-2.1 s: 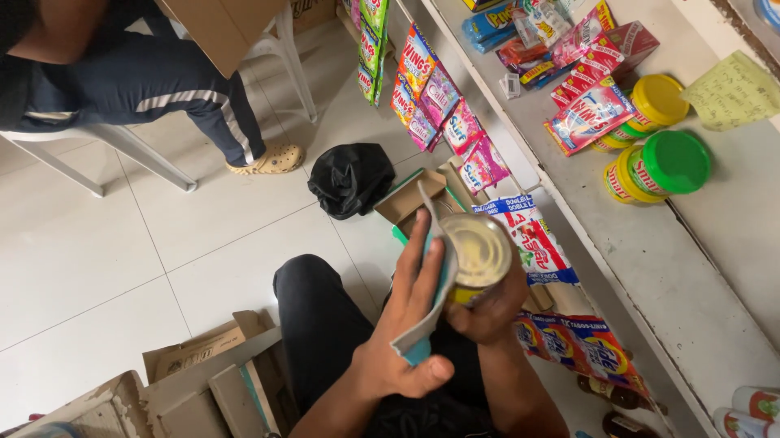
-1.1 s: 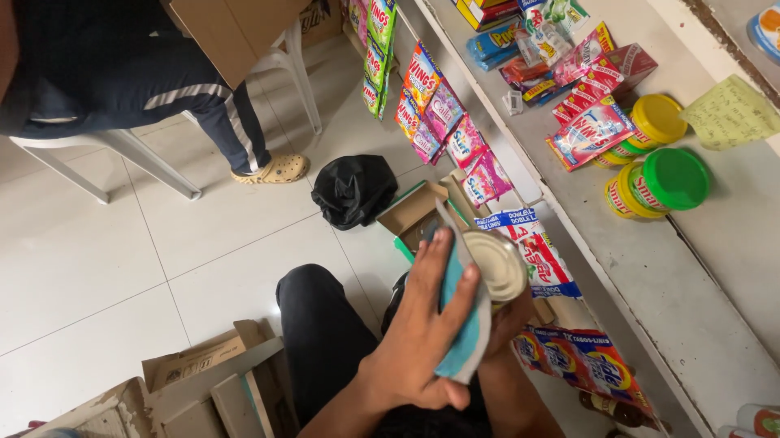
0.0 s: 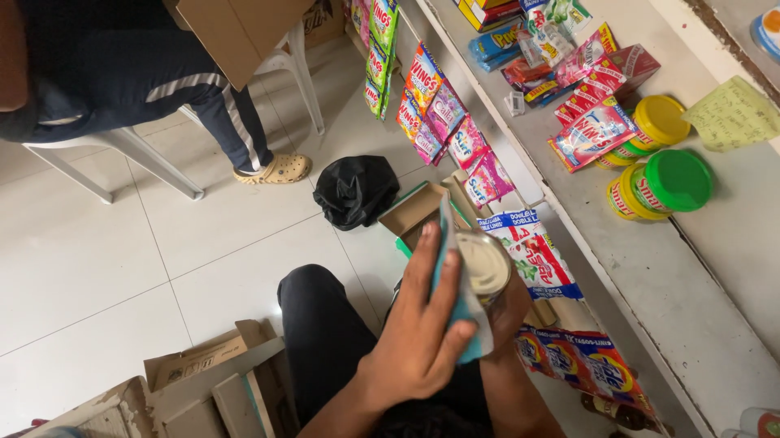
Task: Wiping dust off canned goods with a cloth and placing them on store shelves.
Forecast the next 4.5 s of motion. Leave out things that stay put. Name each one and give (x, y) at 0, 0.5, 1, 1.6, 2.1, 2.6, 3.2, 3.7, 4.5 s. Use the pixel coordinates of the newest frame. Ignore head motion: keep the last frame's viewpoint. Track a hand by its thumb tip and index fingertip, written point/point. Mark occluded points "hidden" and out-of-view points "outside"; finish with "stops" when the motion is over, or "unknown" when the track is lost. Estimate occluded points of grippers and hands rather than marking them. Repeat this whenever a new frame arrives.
tin can with yellow and blue label: (483, 270) (465, 266) (442, 274) (434, 293) (435, 277) stops
blue and grey cloth: (461, 292) (429, 288) (423, 317) (428, 333) (421, 310) stops
left hand: (467, 329)/(459, 256) (440, 304)/(422, 236) (445, 315)/(421, 237) (450, 349)/(435, 249) (453, 329)/(419, 235) (454, 328)/(413, 243) (454, 334)/(425, 243) stops
right hand: (455, 309)/(481, 238) (450, 307)/(478, 232) (430, 300)/(457, 237) (428, 323)/(444, 251) (431, 324)/(453, 241) (424, 318)/(451, 241) (431, 313)/(449, 247) (429, 327)/(445, 249) (426, 320)/(445, 244)

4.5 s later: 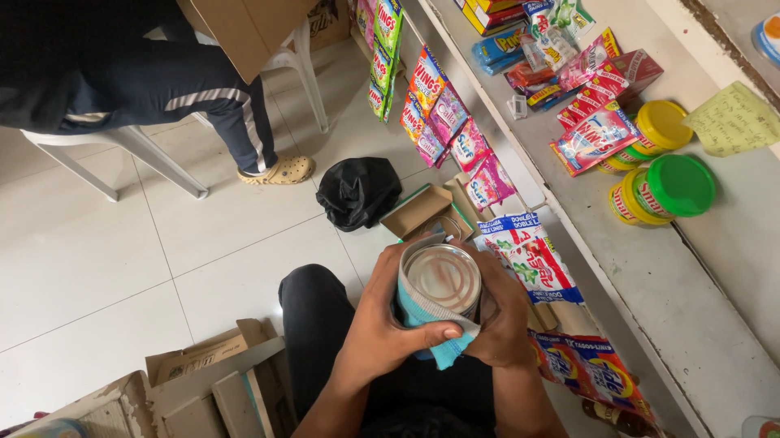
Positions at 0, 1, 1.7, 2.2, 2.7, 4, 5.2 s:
tin can with yellow and blue label: (440, 282) (437, 279) (431, 284) (440, 295) (460, 298) (470, 286) (485, 276)
blue and grey cloth: (429, 316) (424, 316) (423, 322) (416, 316) (426, 308) (418, 310) (435, 300)
left hand: (464, 336)/(437, 245) (452, 330)/(427, 244) (459, 333)/(427, 239) (444, 326)/(433, 246) (449, 310)/(442, 241) (408, 312)/(443, 234) (401, 298)/(445, 246)
right hand: (431, 321)/(452, 246) (433, 318)/(452, 248) (431, 319)/(462, 260) (442, 346)/(444, 260) (438, 331)/(451, 252) (461, 332)/(499, 249) (466, 326)/(524, 252)

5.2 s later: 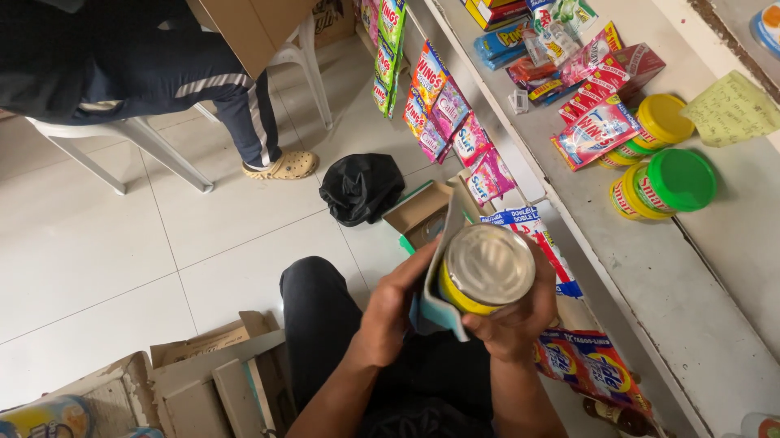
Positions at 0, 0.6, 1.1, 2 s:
tin can with yellow and blue label: (485, 270) (450, 279) (467, 270) (465, 274)
blue and grey cloth: (434, 292) (413, 293) (408, 259) (412, 265)
left hand: (400, 289)/(445, 239) (413, 301)/(423, 232) (414, 280)/(413, 237) (412, 267)/(427, 235)
right hand: (466, 319)/(524, 246) (435, 330)/(490, 251) (426, 301)/(519, 244) (424, 300)/(501, 243)

